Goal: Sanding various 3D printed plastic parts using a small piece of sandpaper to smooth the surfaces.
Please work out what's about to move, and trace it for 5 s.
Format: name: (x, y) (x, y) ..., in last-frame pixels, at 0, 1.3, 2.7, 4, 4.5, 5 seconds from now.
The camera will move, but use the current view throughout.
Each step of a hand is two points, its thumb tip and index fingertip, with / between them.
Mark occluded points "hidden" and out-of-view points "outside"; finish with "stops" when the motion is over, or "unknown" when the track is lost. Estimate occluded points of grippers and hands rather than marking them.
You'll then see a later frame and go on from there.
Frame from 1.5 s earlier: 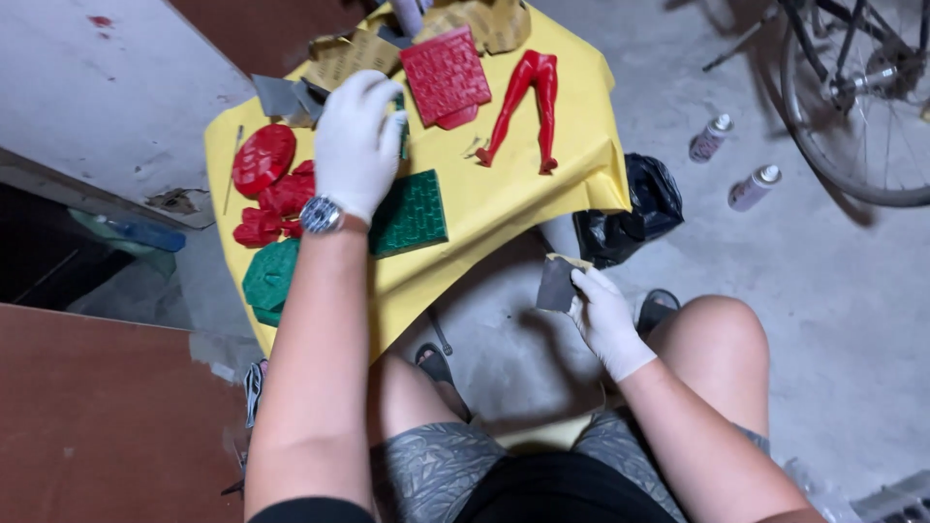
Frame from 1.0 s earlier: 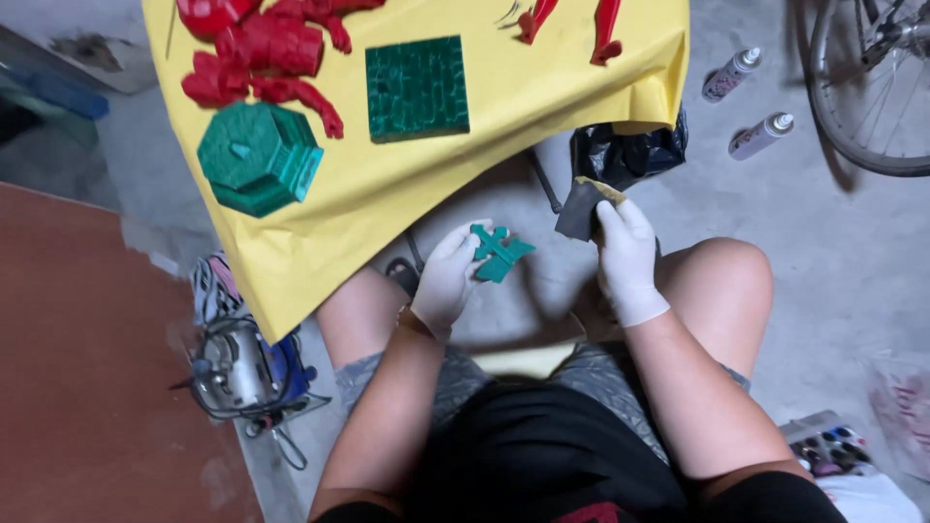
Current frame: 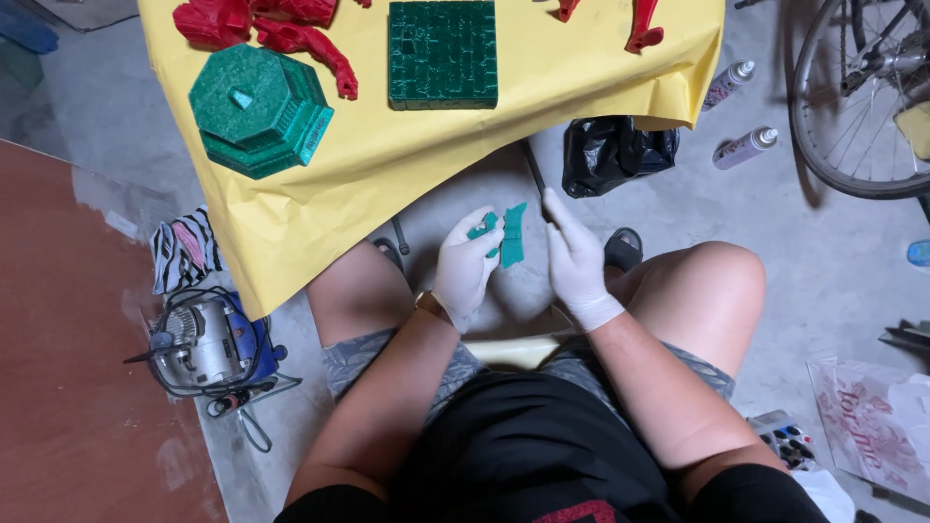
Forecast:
small dark sandpaper piece: (546, 203) (517, 205) (526, 233) (535, 217) (543, 218) (529, 224)
small green ornamental part: (503, 235) (501, 236) (513, 247) (521, 241) (521, 244) (514, 260)
left hand: (503, 228)/(494, 210) (504, 228)/(492, 215) (513, 246)/(500, 203) (516, 240)/(509, 219) (512, 251)/(495, 197) (510, 248)/(499, 204)
right hand: (553, 224)/(544, 196) (527, 230)/(520, 207) (547, 247)/(527, 227) (557, 230)/(540, 209) (562, 235)/(539, 211) (555, 252)/(526, 233)

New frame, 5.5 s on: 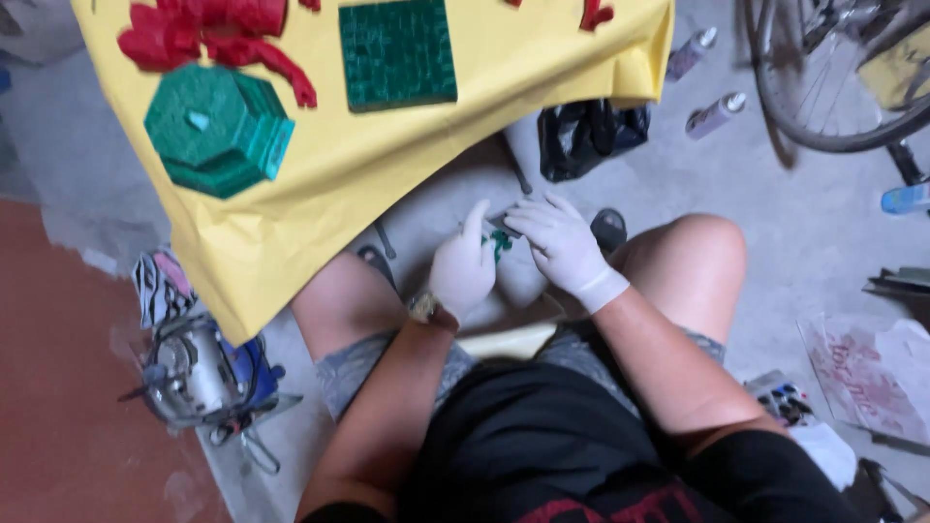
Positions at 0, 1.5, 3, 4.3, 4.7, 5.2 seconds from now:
small dark sandpaper piece: (507, 221) (505, 205) (490, 233) (550, 209) (554, 202) (539, 201)
small green ornamental part: (498, 243) (494, 234) (485, 208) outside stops
green square brick-pattern base: (398, 54) (398, 54) (398, 54) outside outside outside
red bulky torso part: (241, 13) (241, 13) (241, 13) (241, 13) (241, 13) outside
left hand: (489, 244)/(483, 201) (481, 226)/(471, 199) (464, 220)/(479, 212) outside (232, 10)/outside outside
right hand: (537, 236)/(506, 223) (531, 221)/(511, 202) (500, 267)/(480, 252) (541, 193)/(548, 186) (548, 187)/(550, 172) (545, 180)/(542, 169)

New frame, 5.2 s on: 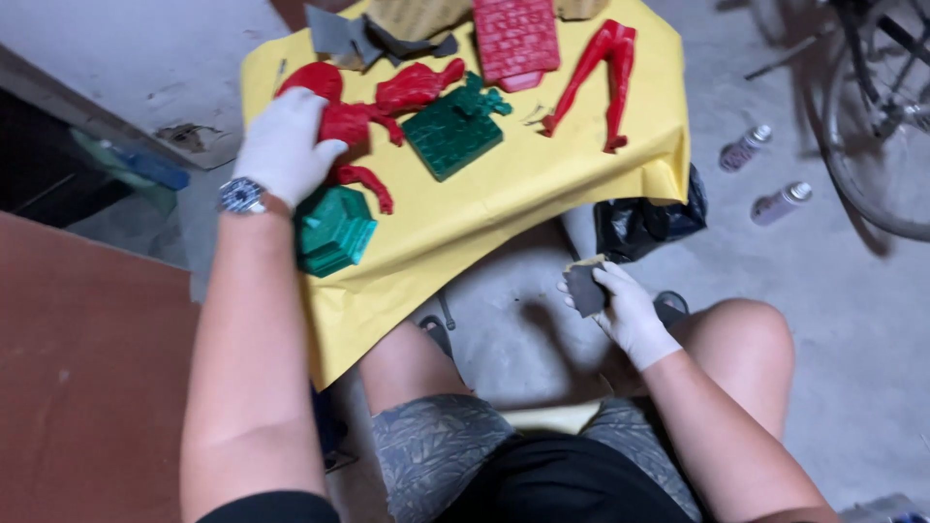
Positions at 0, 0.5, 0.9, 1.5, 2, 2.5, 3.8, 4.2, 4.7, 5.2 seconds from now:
small dark sandpaper piece: (584, 286) (594, 285) (545, 280) (549, 288) (548, 294) (549, 292) (544, 288) (554, 294) (549, 290) (546, 287)
red bulky torso part: (343, 125) (517, 303) (528, 304) (542, 314) (536, 313) (548, 323) (540, 313) (543, 314) (546, 321) (541, 314)
left hand: (342, 143)/(326, 98) (504, 297)/(518, 286) (522, 284)/(541, 284) (538, 300)/(544, 294) (534, 294)/(535, 290) (548, 304)/(554, 303) (538, 294)/(542, 292) (538, 295)/(544, 293) (548, 302)/(553, 299) (537, 294)/(543, 290)
right hand: (588, 268)/(587, 258) (601, 271)/(607, 250) (546, 340)/(548, 274) (556, 298)/(546, 283) (545, 297)/(533, 289) (551, 295)/(539, 289) (556, 306)/(543, 282) (550, 295)/(539, 285) (553, 296)/(543, 283) (557, 307)/(544, 283)

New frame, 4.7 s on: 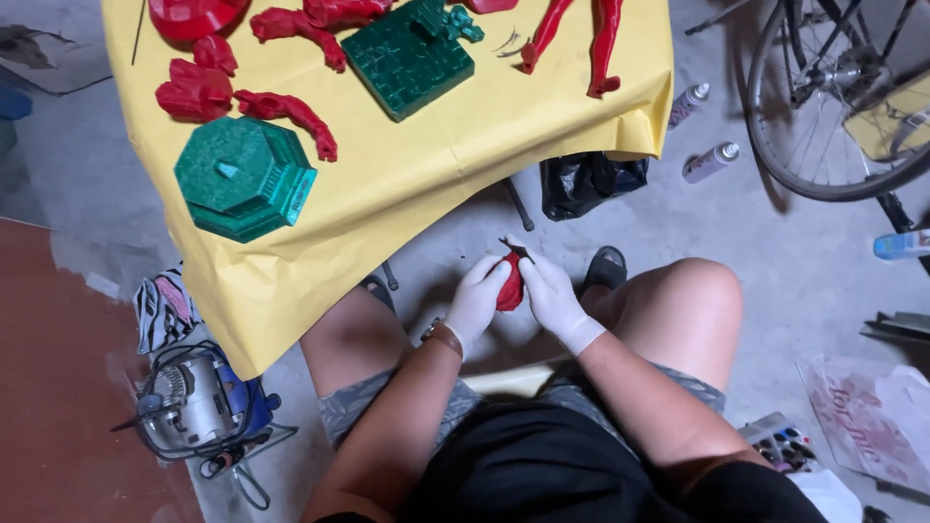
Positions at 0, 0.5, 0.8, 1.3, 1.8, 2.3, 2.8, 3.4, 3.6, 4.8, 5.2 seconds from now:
small dark sandpaper piece: (516, 250) (513, 247) (525, 244) (511, 247) (516, 254) (521, 252) (534, 263) (527, 259) (533, 254) stops
red bulky torso part: (509, 282) (503, 275) (496, 263) (496, 268) (500, 266) (505, 259) (514, 263) (519, 270) (514, 262) (513, 258) (502, 258)
left hand: (511, 262)/(515, 259) (500, 254)/(504, 249) (510, 266)/(487, 245) (508, 260)/(499, 254) (516, 275)/(496, 252) (510, 280)/(496, 238) (508, 283)/(508, 243) (504, 288)/(518, 250) (506, 280)/(509, 241) (515, 278)/(502, 243) (507, 272)/(490, 242)
right hand: (521, 256)/(508, 242) (524, 268)/(510, 242) (540, 254)/(532, 229) (527, 273)/(513, 244) (531, 276)/(518, 248) (533, 265)/(522, 240) (535, 262)/(530, 245) (526, 256)/(524, 247) (525, 244)/(523, 238) (529, 246)/(522, 244) (551, 242)/(549, 239)

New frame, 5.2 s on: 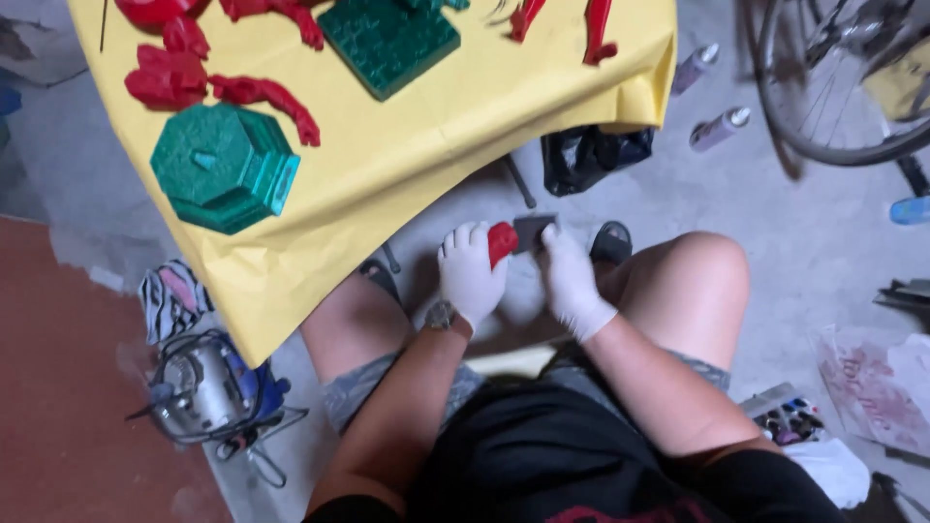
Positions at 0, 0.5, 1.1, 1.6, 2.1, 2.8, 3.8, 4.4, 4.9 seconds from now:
small dark sandpaper piece: (533, 232) (510, 236) (513, 227) (513, 228) (517, 229) (527, 240) (560, 206) (540, 239) (561, 221)
red bulky torso part: (500, 243) (497, 256) (505, 261) (497, 251) (505, 256) (480, 241) (497, 232) (482, 226) (488, 237)
left hand: (505, 257)/(487, 227) (516, 248)/(503, 240) (520, 249)/(511, 239) (497, 234)/(501, 234) (507, 238)/(510, 240) (475, 224)/(480, 223) (502, 248)/(480, 209) (489, 245)/(462, 201) (476, 245)/(473, 203)
right hand: (550, 223)/(548, 220) (522, 251)/(508, 225) (524, 237)/(513, 221) (522, 246)/(508, 222) (523, 240)/(511, 219) (535, 234)/(531, 222) (581, 206)/(572, 203) (561, 239)/(557, 223) (583, 217)/(571, 215)

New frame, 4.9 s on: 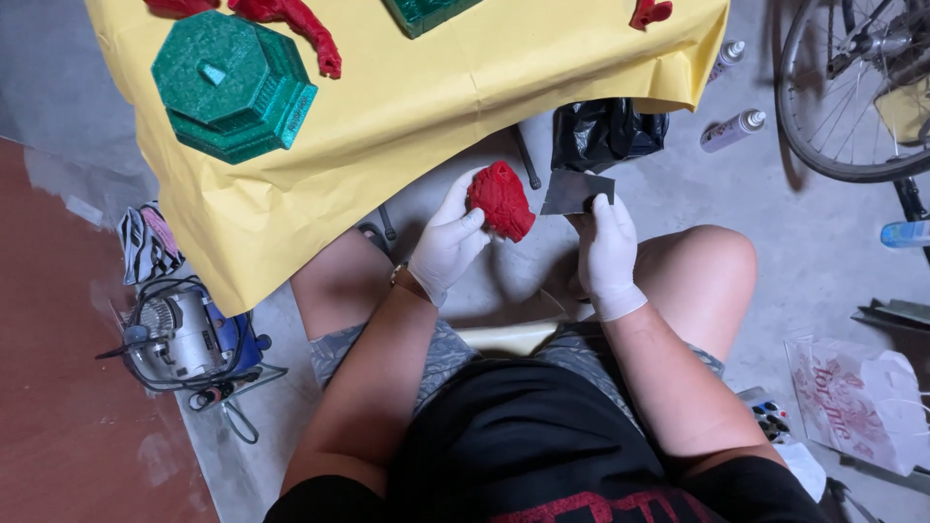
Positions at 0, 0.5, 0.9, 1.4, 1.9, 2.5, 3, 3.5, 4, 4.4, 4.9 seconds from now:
small dark sandpaper piece: (577, 193) (575, 193) (555, 209) (590, 182) (582, 198) (571, 190) (541, 201) (518, 215) (502, 220) (493, 214) (517, 217)
red bulky torso part: (500, 200) (492, 196) (511, 201) (399, 77) outside stops
small red hip part: outside outside outside outside outside outside (486, 212) (485, 214) (484, 210) (484, 224) (491, 214)
left hand: (488, 206)/(488, 164) (475, 194)/(483, 160) (517, 212)/(490, 177) (413, 101)/(365, 20) outside outside (498, 234)/(473, 189) (489, 210)/(474, 196) (488, 208)/(483, 204) (485, 206)/(482, 206) (494, 206)/(481, 202)
right hand: (600, 192)/(588, 188) (598, 193)/(589, 187) (552, 202)/(550, 196) (614, 162)/(601, 163) (592, 185)/(586, 173) (583, 180)/(579, 169) (555, 186)/(550, 175) (522, 206)/(515, 191) (511, 234)/(501, 203) (508, 236)/(493, 208) (512, 213)/(503, 200)

